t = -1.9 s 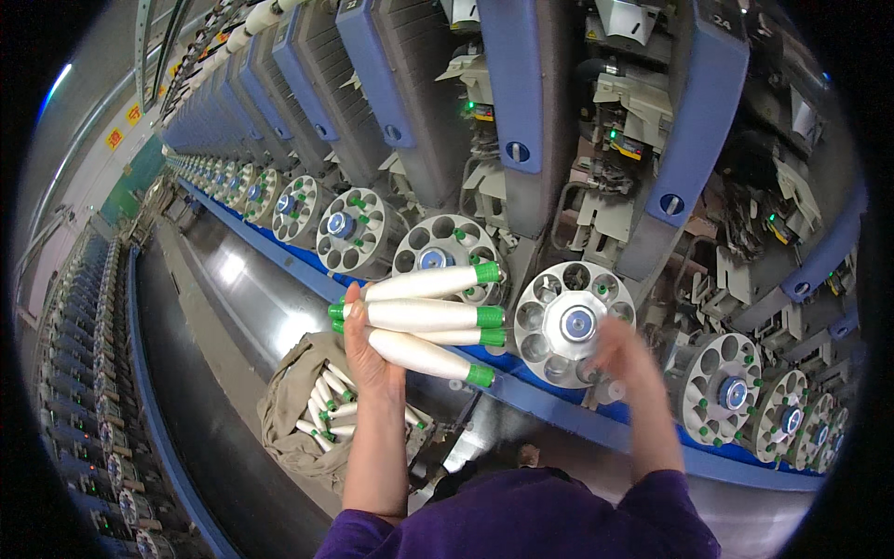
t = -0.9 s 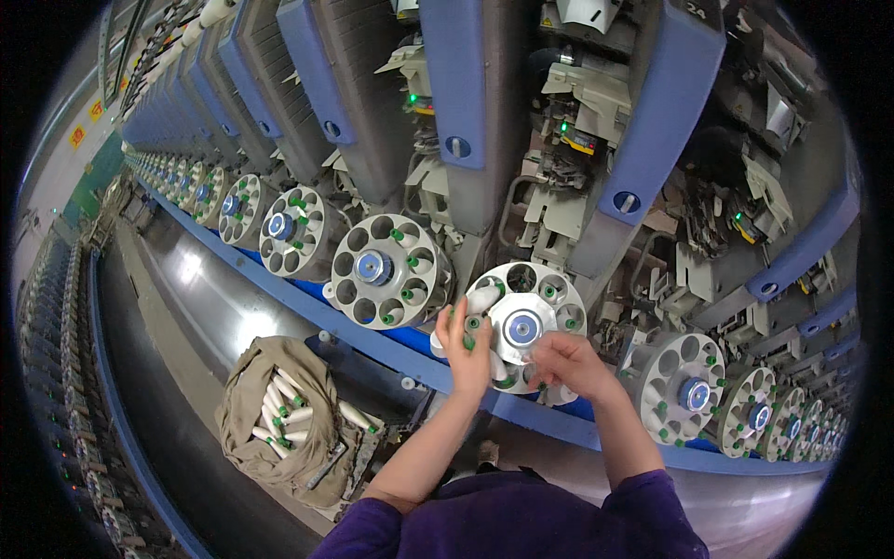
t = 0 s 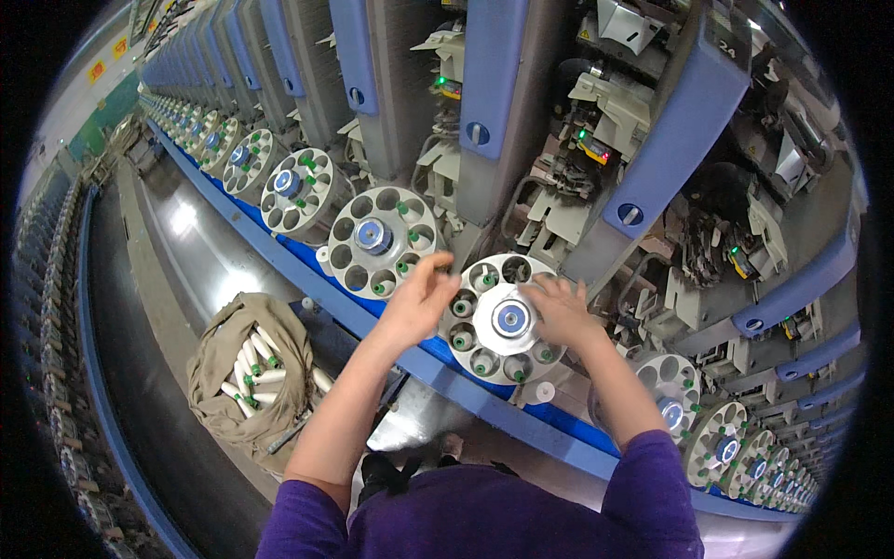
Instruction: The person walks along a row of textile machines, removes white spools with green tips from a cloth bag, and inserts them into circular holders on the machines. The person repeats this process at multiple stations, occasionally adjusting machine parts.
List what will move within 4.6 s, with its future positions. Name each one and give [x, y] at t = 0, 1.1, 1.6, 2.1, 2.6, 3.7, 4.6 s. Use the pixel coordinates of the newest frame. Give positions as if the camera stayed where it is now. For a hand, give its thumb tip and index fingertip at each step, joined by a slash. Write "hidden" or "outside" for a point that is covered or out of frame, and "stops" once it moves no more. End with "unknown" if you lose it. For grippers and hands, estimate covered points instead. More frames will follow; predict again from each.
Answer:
bunch of white spools with green tips: [256, 361] [256, 361] [256, 361] [256, 361] [256, 361] [250, 387] [233, 217]
beige cloth bag: [251, 375] [251, 375] [251, 375] [251, 375] [211, 372] [138, 218] [138, 218]
small flat cart: [296, 430] [296, 430] [296, 430] [296, 430] [265, 424] [214, 292] [214, 292]
left hand: [457, 282]/[448, 258] [410, 440]/[405, 435] [404, 447]/[398, 442] [381, 455]/[376, 453] [316, 443]/[312, 442] [244, 388]/[247, 386] [197, 198]/[210, 182]
right hand: [535, 318]/[535, 306] [526, 287]/[522, 283] [524, 330]/[538, 302] [544, 294]/[549, 293] [322, 357]/[321, 350] [267, 398]/[278, 395] [389, 203]/[381, 218]

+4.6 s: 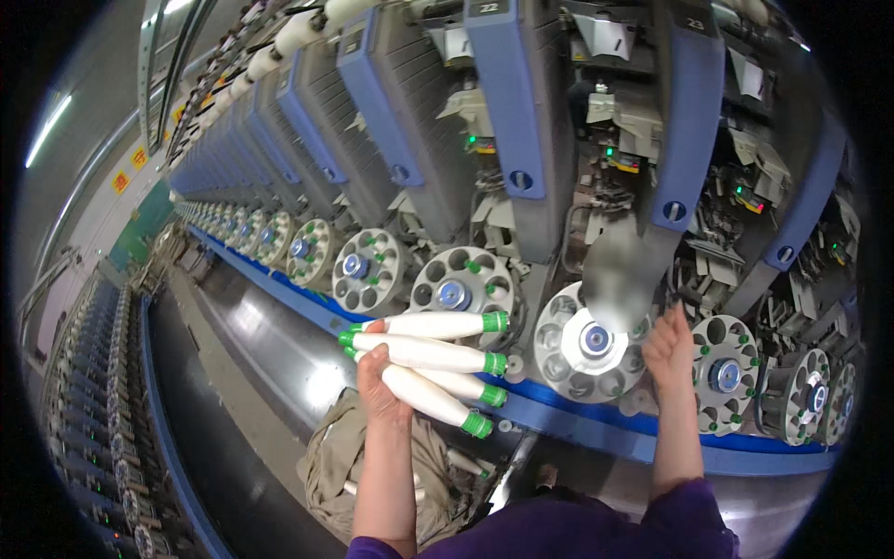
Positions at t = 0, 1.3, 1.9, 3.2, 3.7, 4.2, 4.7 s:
bunch of white spools with green tips: [430, 363] [420, 351] [442, 376] [403, 341] [388, 348] [389, 357] [381, 367]
left hand: [379, 354]/[380, 325] [373, 327]/[380, 305] [396, 350]/[400, 328] [335, 344]/[342, 312] [313, 348]/[327, 323] [321, 358]/[328, 331] [315, 368]/[324, 342]
right hand: [645, 314]/[643, 333] [648, 293]/[647, 315] [539, 317]/[532, 328] [494, 378]/[480, 375] [525, 346]/[523, 352] [528, 375]/[528, 383] [688, 294]/[682, 297]

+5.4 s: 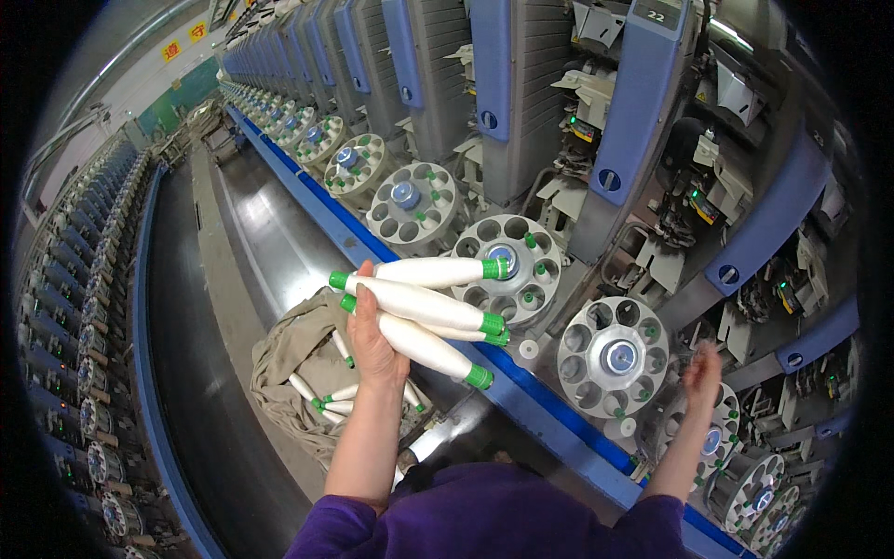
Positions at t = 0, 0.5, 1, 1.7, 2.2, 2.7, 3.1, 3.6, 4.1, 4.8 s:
bunch of white spools with green tips: [425, 310] [440, 307] [497, 323] [510, 343] [525, 356] [500, 366] [498, 376] [497, 378] [506, 371] [505, 362]
left hand: [357, 290]/[371, 264] [379, 278]/[392, 255] [450, 280]/[458, 263] [481, 306]/[480, 288] [499, 334]/[504, 298] [478, 347]/[492, 316] [463, 343]/[482, 314] [456, 349]/[471, 319] [468, 337]/[478, 307] [474, 327]/[480, 296]
right hand: [709, 351]/[703, 350] [613, 353]/[606, 351] [587, 380]/[576, 380] [619, 361]/[618, 362] [634, 356]/[621, 340] [608, 331]/[566, 352] [598, 376]/[602, 347] [596, 380]/[606, 378] [629, 354]/[636, 322] [721, 338]/[719, 325]

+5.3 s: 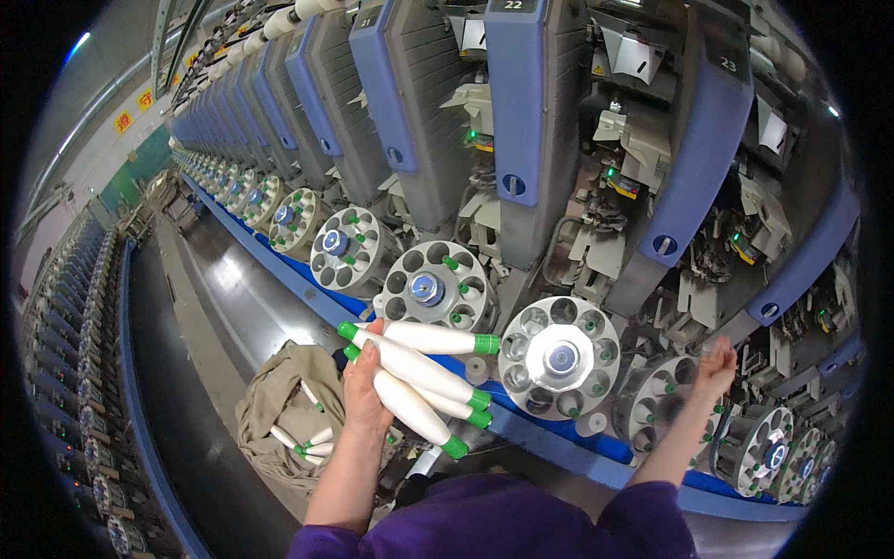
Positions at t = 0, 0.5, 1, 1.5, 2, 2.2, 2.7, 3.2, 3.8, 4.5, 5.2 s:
bunch of white spools with green tips: [422, 377] [435, 379] [472, 351] [506, 365] [541, 388] [541, 388] [541, 388] [541, 388] hidden hidden hidden
bunch of white spools with green tips: [303, 440] [303, 440] [303, 440] [303, 440] [303, 440] [303, 440] [303, 440] [303, 440] [319, 436] [299, 448] [310, 421]
beige cloth bag: [293, 422] [293, 422] [293, 422] [293, 422] [293, 422] [293, 422] [293, 422] [283, 421] [271, 401] stops
small flat cart: hidden hidden hidden [381, 431] [381, 431] [381, 431] [381, 431] [316, 458] [267, 340] stops
left hand: [371, 345]/[384, 323] [388, 339]/[403, 321] [460, 323]/[457, 309] [512, 345]/[502, 330] [563, 345]/[564, 371] [574, 304]/[562, 337] [426, 382]/[418, 368] [345, 477]/[346, 479] [341, 448]/[337, 456] [292, 461]/[293, 454] [297, 410]/[294, 415]
right hand: [725, 341]/[719, 327] [736, 357]/[731, 348] [598, 370]/[592, 375] [564, 355]/[553, 353] [597, 292]/[590, 304] [554, 312]/[546, 320] [586, 333]/[588, 326] [361, 401]/[362, 398] [326, 406]/[330, 389] [364, 445]/[368, 429] [348, 438]/[362, 419]

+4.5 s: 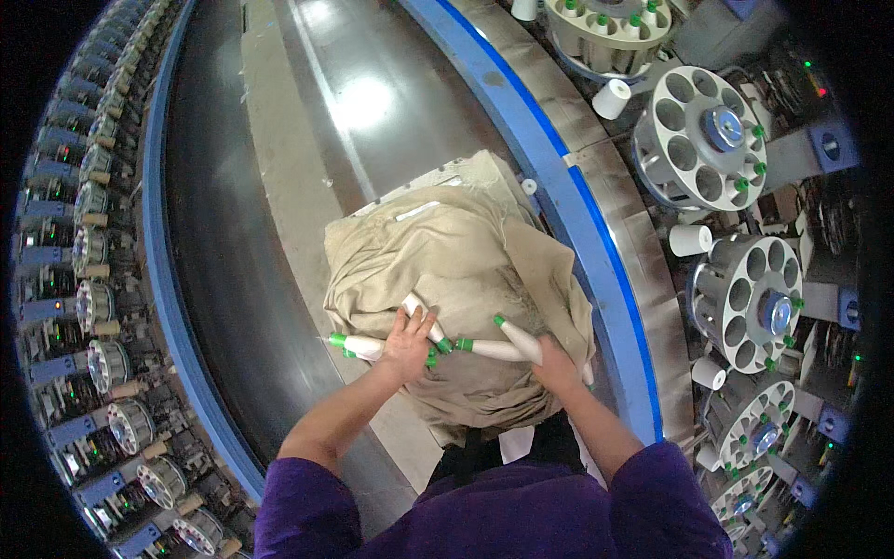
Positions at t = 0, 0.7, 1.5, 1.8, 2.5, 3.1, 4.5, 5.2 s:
bunch of white spools with green tips: [440, 345] [490, 326] [691, 346] [782, 337] [778, 285] [769, 288] [787, 274] [791, 273]
left hand: [418, 358]/[416, 340] [447, 272]/[430, 269] [722, 304]/[725, 269] [821, 272]/[812, 260] [809, 211]/[800, 200] [799, 210]/[792, 205] [810, 196]/[799, 181] [812, 198]/[800, 176]
right hand: [531, 365]/[542, 342] [556, 388]/[580, 364] [806, 377]/[795, 337] [776, 359]/[762, 320] [743, 486]/[742, 481] [727, 494]/[733, 486] [767, 423]/[758, 409] [714, 385]/[703, 381]

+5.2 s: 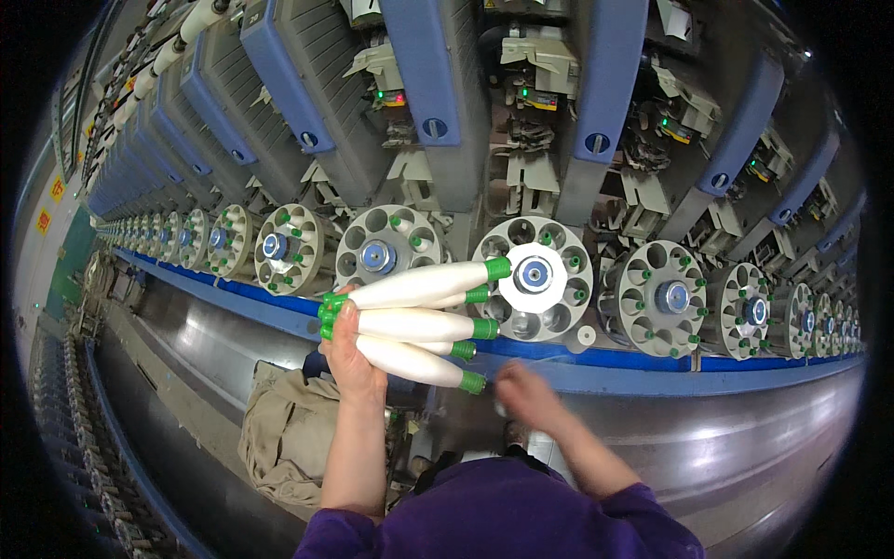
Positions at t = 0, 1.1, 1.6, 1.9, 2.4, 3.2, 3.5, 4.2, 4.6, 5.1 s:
bunch of white spools with green tips: [412, 321] [485, 343] [516, 337] [472, 270] [496, 301] [496, 301] [496, 301] hidden hidden hidden
pair of white spools with green tips: hidden hidden hidden hidden hidden hidden hidden [250, 426] [280, 403] [263, 409]
beige cloth bag: [296, 436] [296, 436] [296, 436] [296, 436] [296, 436] [296, 436] [296, 436] [251, 426] [219, 406] [219, 406]
left hand: [345, 306]/[351, 287] [439, 293]/[445, 285] [530, 324]/[523, 308] [486, 262]/[475, 248] [493, 260]/[476, 242] [447, 351]/[444, 350] [363, 416]/[358, 416] [216, 427]/[216, 424] [277, 420]/[266, 413] [276, 402]/[282, 403]
right hand: [506, 389]/[511, 388] [654, 327]/[642, 322] [623, 351]/[614, 360] [582, 288]/[573, 297] [525, 253]/[524, 267] [551, 248]/[552, 246] [514, 270]/[519, 246] [301, 392]/[299, 384] [308, 387]/[306, 372] [300, 409]/[308, 411]

